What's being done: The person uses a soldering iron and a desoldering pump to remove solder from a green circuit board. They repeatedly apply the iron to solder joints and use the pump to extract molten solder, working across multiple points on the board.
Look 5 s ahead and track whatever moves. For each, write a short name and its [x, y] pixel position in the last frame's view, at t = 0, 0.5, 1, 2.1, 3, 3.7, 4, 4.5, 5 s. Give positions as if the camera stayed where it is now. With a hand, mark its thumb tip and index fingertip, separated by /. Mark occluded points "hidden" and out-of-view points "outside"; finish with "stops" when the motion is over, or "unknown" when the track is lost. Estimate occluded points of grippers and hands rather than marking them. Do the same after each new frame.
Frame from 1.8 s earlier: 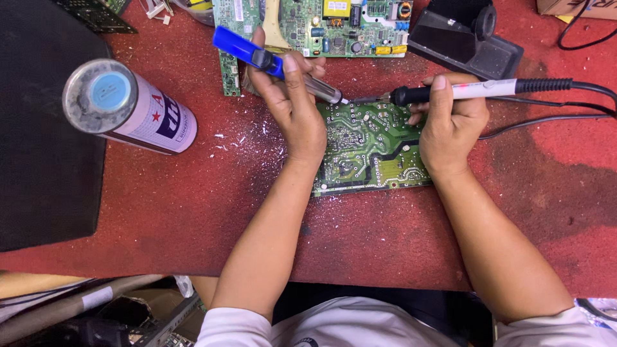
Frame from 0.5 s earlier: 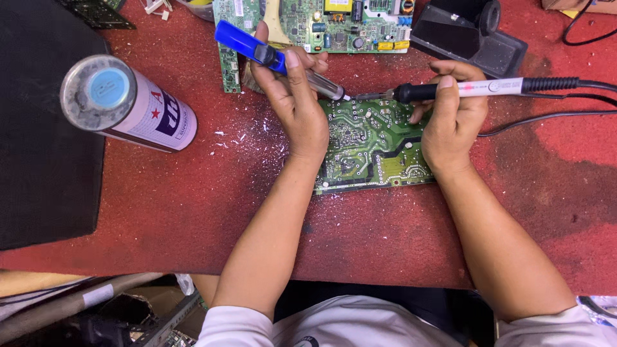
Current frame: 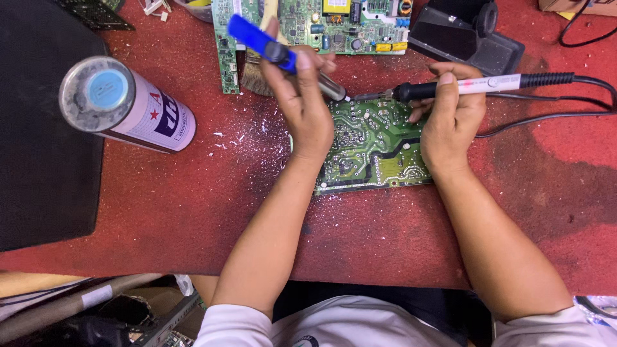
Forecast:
blue and silver desoldering pump: [290, 62] [343, 54] [221, 85] [263, 65] [271, 66] [268, 66] [249, 68] [232, 74] [238, 72]
white and black soldering iron: [463, 87] [471, 79] [459, 82] [457, 82] [448, 97] [448, 96] [445, 97] [447, 96] [438, 92]
left hand: [301, 58]/[273, 27] [356, 56]/[365, 49] [151, 76]/[234, 90] [238, 63]/[265, 43] [251, 62]/[272, 40] [246, 63]/[266, 42] [224, 65]/[245, 41] [206, 70]/[233, 47] [214, 71]/[235, 44]
right hand: [449, 73]/[437, 70] [472, 66]/[453, 69] [452, 68]/[438, 75] [454, 68]/[437, 75] [427, 83]/[418, 89] [430, 85]/[416, 87] [431, 86]/[419, 81] [433, 86]/[424, 87] [423, 82]/[415, 82]

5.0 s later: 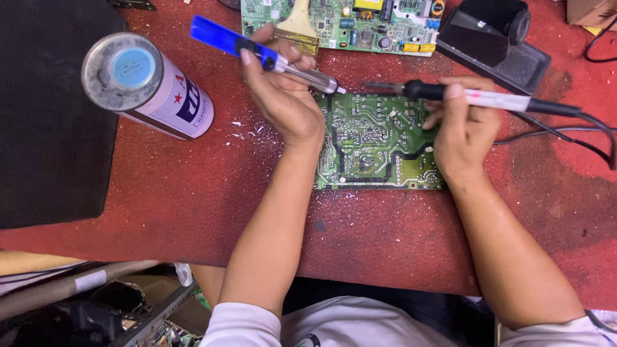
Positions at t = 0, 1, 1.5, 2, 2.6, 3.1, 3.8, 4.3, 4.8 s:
blue and silver desoldering pump: [271, 60] [291, 63] [293, 63] [295, 63] [296, 62] [298, 62] [305, 57] [313, 54] [316, 54]
white and black soldering iron: [469, 96] [481, 87] stops
left hand: [248, 57]/[270, 31] [270, 56]/[294, 38] [274, 56]/[296, 38] [276, 57]/[299, 39] [278, 58]/[301, 38] [279, 57]/[301, 39] [287, 54]/[306, 28] [298, 52]/[318, 28] [305, 53]/[322, 28]
right hand: [455, 85]/[445, 84] [480, 73]/[465, 84] [475, 72]/[462, 86] [474, 71]/[460, 85] [471, 73]/[457, 82] [471, 76]/[458, 81] [472, 75]/[459, 82] [473, 75]/[458, 83] [472, 74]/[461, 87]

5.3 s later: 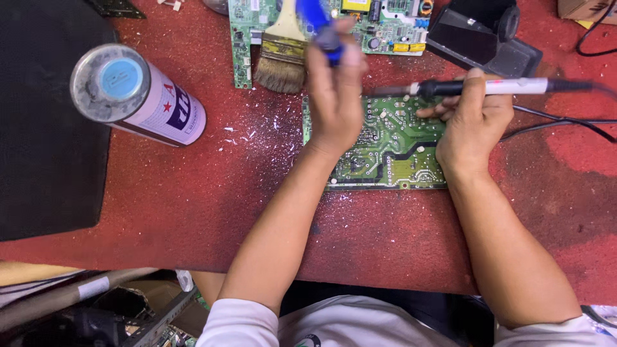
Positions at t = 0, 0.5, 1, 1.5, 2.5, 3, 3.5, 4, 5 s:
blue and silver desoldering pump: [333, 50] [322, 35] [221, 68] [261, 51] [305, 54] [305, 55] [305, 55] [305, 54] [327, 47]
left hand: [350, 53]/[351, 28] [336, 43]/[338, 12] [179, 59]/[238, 56] [241, 49]/[267, 22] [295, 52]/[311, 29] [296, 53]/[312, 30] [297, 56]/[314, 30] [296, 58]/[311, 32] [333, 55]/[345, 26]
right hand: [477, 71]/[460, 83] [476, 73]/[463, 80] [468, 74]/[453, 82] [467, 74]/[451, 84] [464, 76]/[451, 86] [461, 72]/[453, 85] [460, 72]/[450, 83] [461, 74]/[455, 87] [477, 71]/[461, 82]

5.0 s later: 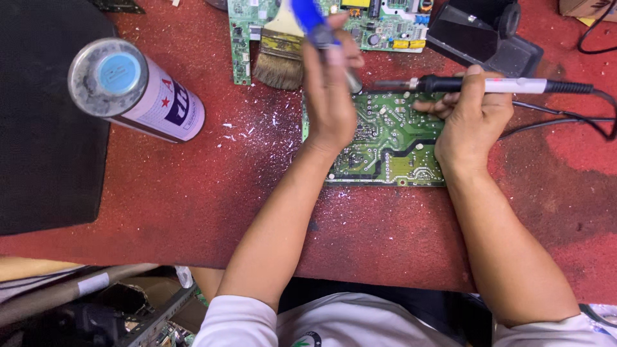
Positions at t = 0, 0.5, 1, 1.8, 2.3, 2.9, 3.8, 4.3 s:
blue and silver desoldering pump: [326, 42] [308, 25] [224, 56] [299, 47] [300, 49] [297, 51] [309, 41] [330, 33]
white and black soldering iron: [481, 85] [478, 84] [476, 84] [476, 85] [474, 84] [469, 90] [471, 90] [489, 83]
left hand: [332, 50]/[344, 21] [320, 34]/[323, 5] [192, 43]/[224, 46] [285, 42]/[302, 14] [284, 46]/[301, 17] [281, 49]/[299, 20] [308, 46]/[321, 16] [346, 42]/[353, 9]
right hand: [477, 68]/[461, 80] [473, 67]/[460, 76] [473, 69]/[457, 79] [471, 70]/[458, 81] [469, 69]/[459, 78] [453, 74]/[449, 88] [459, 73]/[452, 90] [491, 67]/[469, 74]

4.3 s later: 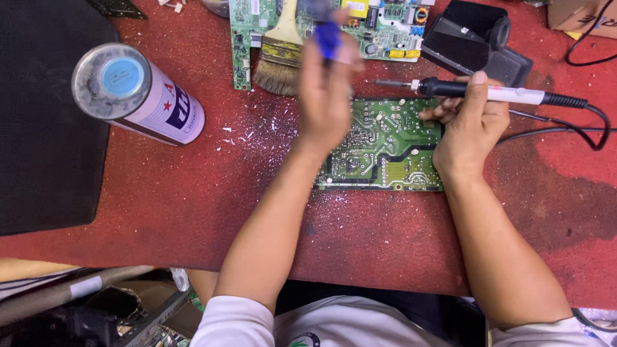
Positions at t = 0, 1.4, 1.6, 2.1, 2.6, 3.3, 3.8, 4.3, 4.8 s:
blue and silver desoldering pump: [328, 42] [305, 59] [308, 60] [308, 60] [297, 59] [304, 59] stops
white and black soldering iron: [480, 92] [473, 93] [472, 93] [470, 97] [469, 99] [467, 108] [465, 109] [418, 159] [404, 175]
left hand: [344, 51]/[350, 20] [295, 56]/[306, 28] [299, 57]/[308, 27] [301, 58]/[309, 29] [288, 57]/[297, 28] [299, 56]/[308, 28] stops
right hand: [482, 77]/[461, 83] [470, 78]/[451, 86] [469, 77]/[452, 88] [460, 80]/[454, 94] [457, 83]/[453, 99] [458, 92]/[450, 100] [456, 92]/[446, 102] [398, 140]/[399, 142] [391, 160]/[390, 151]

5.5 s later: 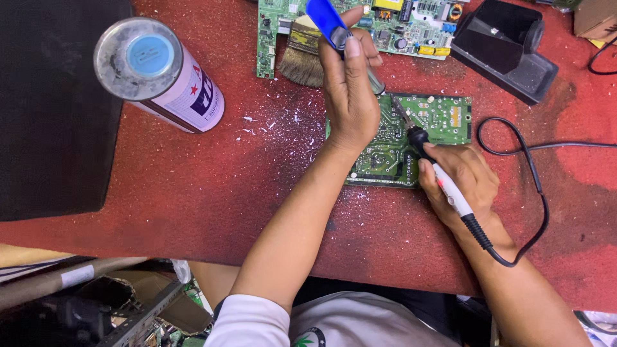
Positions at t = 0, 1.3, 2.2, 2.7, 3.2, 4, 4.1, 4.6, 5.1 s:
blue and silver desoldering pump: [349, 48] [355, 37] [405, 45] [287, 41] [312, 34] [362, 40] [368, 42] [373, 43] [374, 43]
white and black soldering iron: [437, 172] [444, 168] [478, 152] [488, 141] [489, 140] [467, 151] [466, 152] [464, 153] [455, 160]
left hand: [349, 45]/[356, 14] [355, 35]/[360, 6] [422, 54]/[425, 40] [272, 25]/[301, 22] [293, 26]/outside [356, 38]/[369, 10] [365, 40]/[376, 11] [370, 42]/[382, 11] [371, 42]/[383, 12]
right hand: [425, 160]/[431, 150] [429, 158]/[438, 147] [466, 143]/[466, 131] [481, 131]/[475, 121] [479, 128]/[473, 119] [449, 142]/[463, 131] [448, 143]/[460, 134] [446, 144]/[456, 135] [438, 149]/[451, 144]

